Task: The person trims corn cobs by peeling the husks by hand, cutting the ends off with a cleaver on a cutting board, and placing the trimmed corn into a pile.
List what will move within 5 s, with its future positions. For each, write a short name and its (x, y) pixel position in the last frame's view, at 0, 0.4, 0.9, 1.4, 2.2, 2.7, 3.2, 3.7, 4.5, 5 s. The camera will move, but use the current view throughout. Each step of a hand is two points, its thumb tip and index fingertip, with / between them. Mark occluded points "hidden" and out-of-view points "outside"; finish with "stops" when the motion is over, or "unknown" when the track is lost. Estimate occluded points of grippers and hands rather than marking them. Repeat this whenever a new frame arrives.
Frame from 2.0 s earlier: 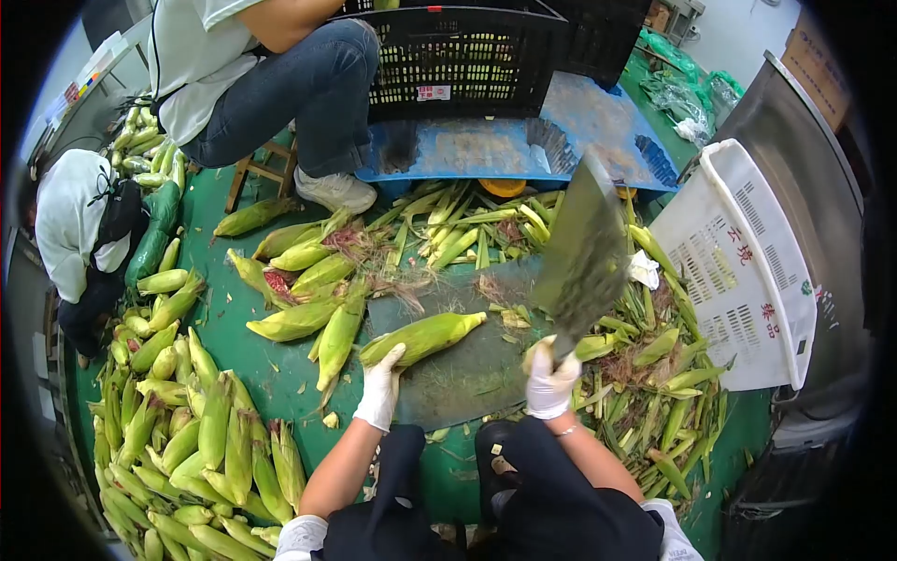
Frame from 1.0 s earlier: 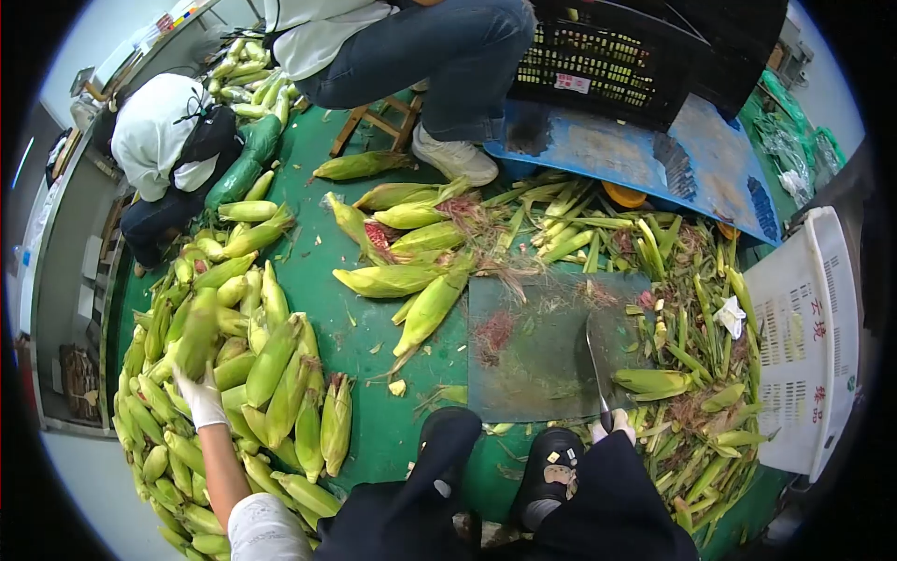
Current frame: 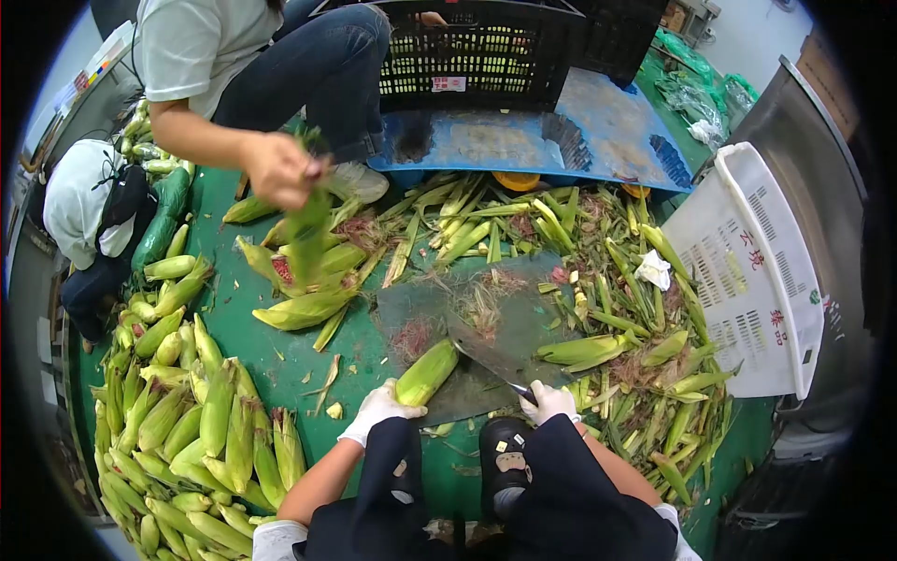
steel cleaver: (484, 360) (480, 291) (533, 305) (495, 332) (519, 366) (526, 344) (505, 338) (482, 326) (577, 249) (518, 331)
green corn cob: (426, 373) (426, 353) (418, 343) (429, 349) (98, 405) hidden hidden hidden hidden hidden
green corn cob: (308, 231) (308, 231) (308, 231) (308, 231) (308, 231) (309, 274) (434, 363) (445, 352) (434, 317) (412, 332)
left hand: (423, 411)/(398, 388) (437, 368)/(423, 342) (418, 348)/(397, 322) (398, 351)/(391, 348) (76, 399)/(79, 419) (306, 302)/(294, 279) (447, 370)/(441, 351) (454, 371)/(429, 343) (421, 337)/(413, 316) (374, 333)/(372, 320)
right hand: (520, 397)/(536, 395) (505, 366)/(523, 368) (540, 367)/(546, 379) (511, 387)/(523, 393) (571, 414)/(584, 413) (564, 411)/(582, 407) (534, 379)/(551, 377) (510, 380)/(526, 379) (548, 351)/(554, 355) (539, 380)/(546, 387)

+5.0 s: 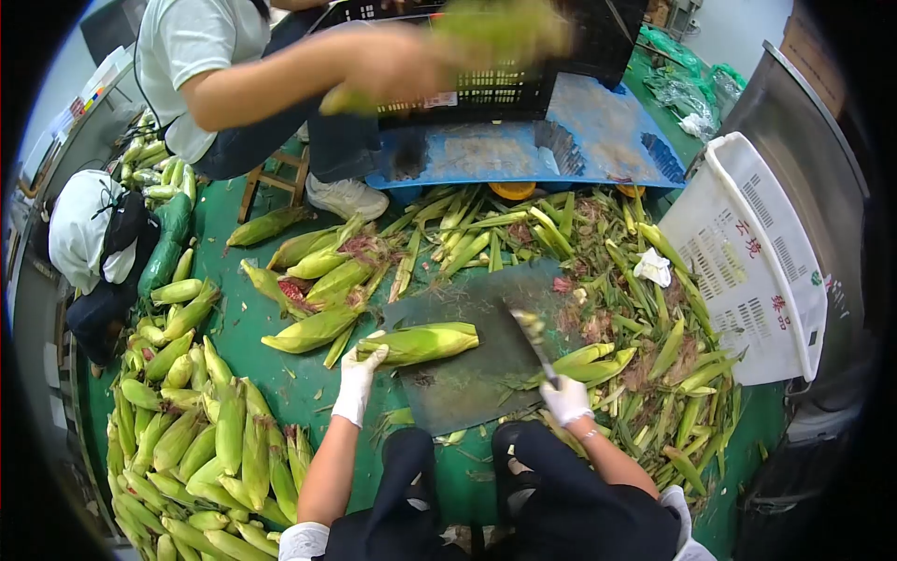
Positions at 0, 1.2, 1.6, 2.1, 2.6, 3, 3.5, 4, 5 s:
steel cleaver: (523, 337) (461, 344) (600, 356) (505, 367) (504, 341) (549, 291) (526, 338) (510, 347) (486, 369)
green corn cob: (311, 331) (311, 331) (343, 335) (438, 370) (446, 354) (446, 341) (432, 348) (238, 392) hidden
left hand: (383, 346)/(380, 334) (241, 338)/(229, 328) (351, 370)/(330, 339) (441, 388)/(433, 347) (461, 372)/(445, 348) (419, 344)/(416, 332) (370, 343)/(384, 345) (202, 391)/(211, 391) (312, 268)/(311, 260)
right hand: (546, 383)/(553, 389) (491, 389)/(493, 395) (601, 410)/(602, 415) (530, 405)/(549, 403) (518, 381)/(533, 382) (555, 361)/(559, 374) (542, 383)/(548, 394) (542, 397)/(553, 402) (546, 408)/(553, 416)

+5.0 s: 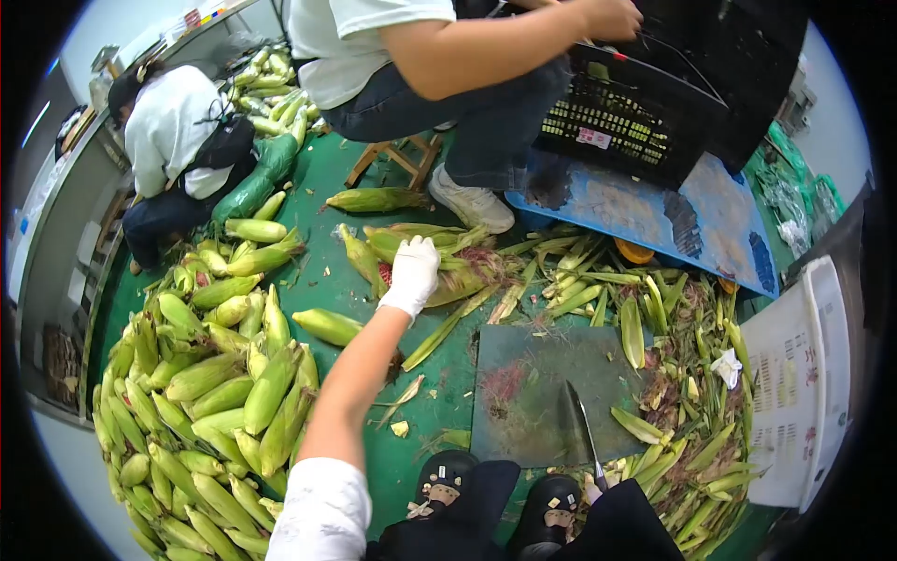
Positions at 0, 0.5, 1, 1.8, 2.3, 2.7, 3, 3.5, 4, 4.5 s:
steel cleaver: (579, 425) (613, 419) (697, 357) (737, 391) (613, 412) (647, 413) stops
green corn cob: (429, 257) (565, 341) (565, 398) (551, 378) (508, 391) (527, 404) (533, 397) (551, 425) (510, 423) (474, 443)
peeled corn husk: hidden hidden hidden hidden hidden (595, 415) (555, 440) (591, 381) (539, 359) (635, 399)
left hand: (428, 264)/(429, 256) (589, 346)/(575, 342) (552, 426)/(549, 396) (528, 381)/(523, 371) (492, 383)/(493, 365) (509, 390)/(510, 377) (489, 397)/(488, 377) (499, 434)/(512, 427) (434, 392)/(442, 426) (377, 386)/(388, 425)
right hand: (603, 473)/(606, 482) (604, 476)/(601, 486) (643, 440)/(648, 447) (657, 435)/(652, 440) (590, 472)/(611, 462) (617, 409)/(618, 402) (553, 446)/(569, 426) (559, 451)/(558, 420) (567, 455)/(564, 456) (615, 418)/(621, 421)

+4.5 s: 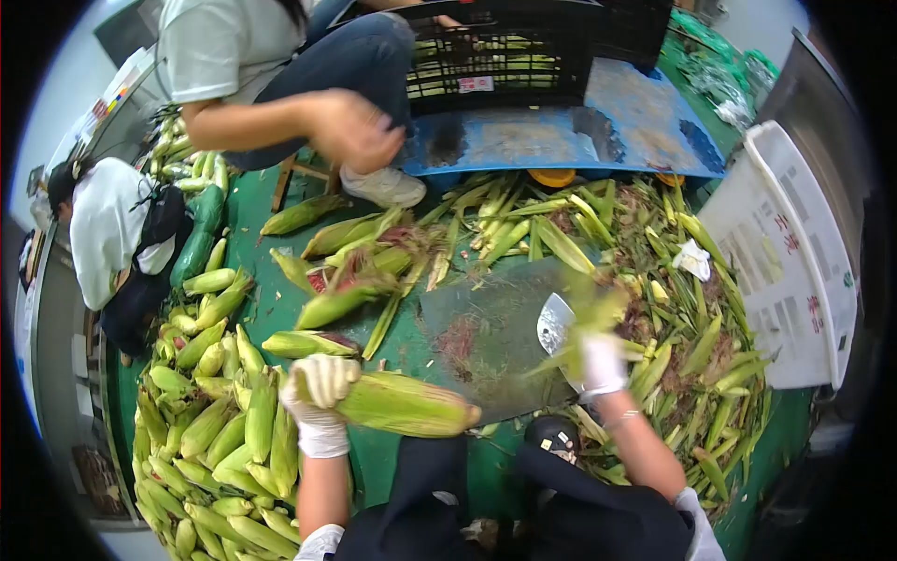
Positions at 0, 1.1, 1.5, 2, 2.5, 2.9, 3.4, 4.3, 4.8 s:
steel cleaver: (556, 327) (583, 346) (488, 364) (541, 314) (536, 327) (647, 234) (523, 321) (640, 335) (517, 304)
green corn cob: (399, 404) (155, 322) hidden hidden hidden hidden hidden hidden hidden
green corn cob: (341, 302) (376, 309) (479, 332) (477, 345) (475, 338) (461, 326) (465, 348) (446, 360) (453, 377)
left hand: (290, 371)/(317, 404) (391, 322)/(383, 293) (474, 345)/(465, 333) (484, 364)/(471, 338) (481, 355)/(466, 329) (439, 347)/(426, 322) (455, 379)/(442, 344) (416, 370)/(418, 352) (440, 391)/(433, 366)
right hand: (573, 345)/(582, 347) (606, 387)/(624, 393) (536, 403)/(556, 397) (554, 357)/(564, 367) (556, 371)/(567, 380) (597, 326)/(594, 332) (546, 365)/(557, 374) (634, 381)/(630, 394) (510, 392)/(522, 344)

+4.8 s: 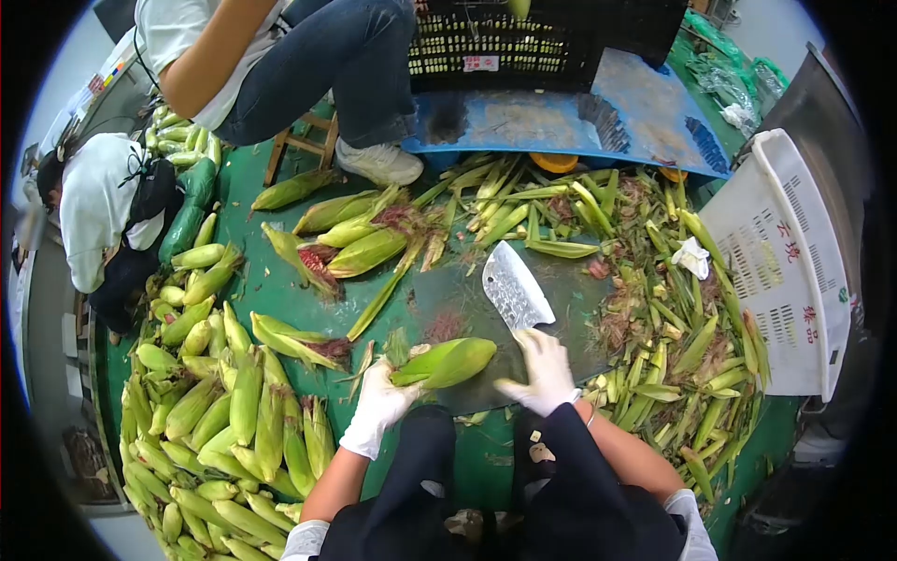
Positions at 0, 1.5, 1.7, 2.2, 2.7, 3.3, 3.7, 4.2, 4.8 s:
steel cleaver: (514, 290) (561, 318) (593, 298) (554, 302) (558, 333) (566, 311) (715, 219) (538, 336) (573, 345)
green corn cob: (296, 342) (341, 296) (449, 325) (488, 343) (503, 327) (448, 341) (467, 328) (472, 323) (466, 342)
left hand: (430, 378)/(424, 352) (334, 326)/(320, 291) (458, 334)/(438, 289) (501, 360)/(491, 326) (509, 356)/(493, 318) (415, 338)/(415, 326) (443, 351)/(438, 315) (434, 324)/(426, 312) (456, 341)/(447, 331)
right hand: (503, 382)/(518, 333) (583, 383)/(584, 384) (603, 378)/(606, 377) (570, 373)/(583, 377) (567, 382)/(570, 396) (560, 373)/(567, 378) (613, 330)/(613, 340) (564, 388)/(580, 387) (484, 361)/(489, 329)

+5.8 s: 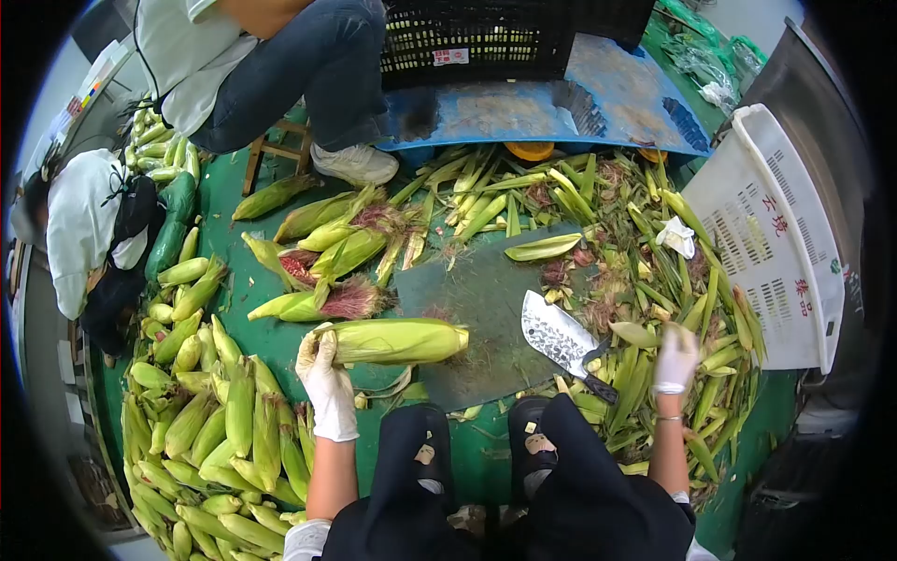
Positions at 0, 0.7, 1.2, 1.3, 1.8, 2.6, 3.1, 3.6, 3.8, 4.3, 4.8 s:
steel cleaver: (558, 334) (558, 334) (558, 334) (558, 334) (545, 333) (475, 346) (521, 325) (521, 314) (544, 297) (532, 311) (677, 330)
green corn cob: (392, 341) (424, 340) (332, 367) (292, 383) (108, 417) hidden hidden hidden hidden hidden hidden
green corn cob with red silk: (303, 306) (303, 306) (303, 306) (303, 306) (303, 306) (426, 296) (449, 348) (455, 338) (458, 335) (451, 319) (273, 372)
green corn husk leaf: hidden (420, 372) (674, 292) hidden hidden hidden hidden hidden hidden hidden hidden
left hand: (332, 336)/(327, 326) (376, 354)/(368, 346) (283, 366)/(273, 355) (245, 378)/(237, 370) (116, 429)/(113, 427) (428, 338)/(409, 322) (468, 345)/(462, 313) (476, 336)/(470, 301) (466, 318)/(442, 285) (420, 336)/(408, 316) (253, 401)/(236, 378)
right hand: (670, 330)/(667, 325) (443, 359)/(437, 356) (652, 303)/(647, 308) (658, 312)/(653, 313) (568, 372)/(583, 356) (528, 386)/(541, 379) (544, 364)/(559, 366) (536, 354)/(544, 362) (560, 341)/(567, 349) (532, 352)/(539, 361) (670, 377)/(671, 383)

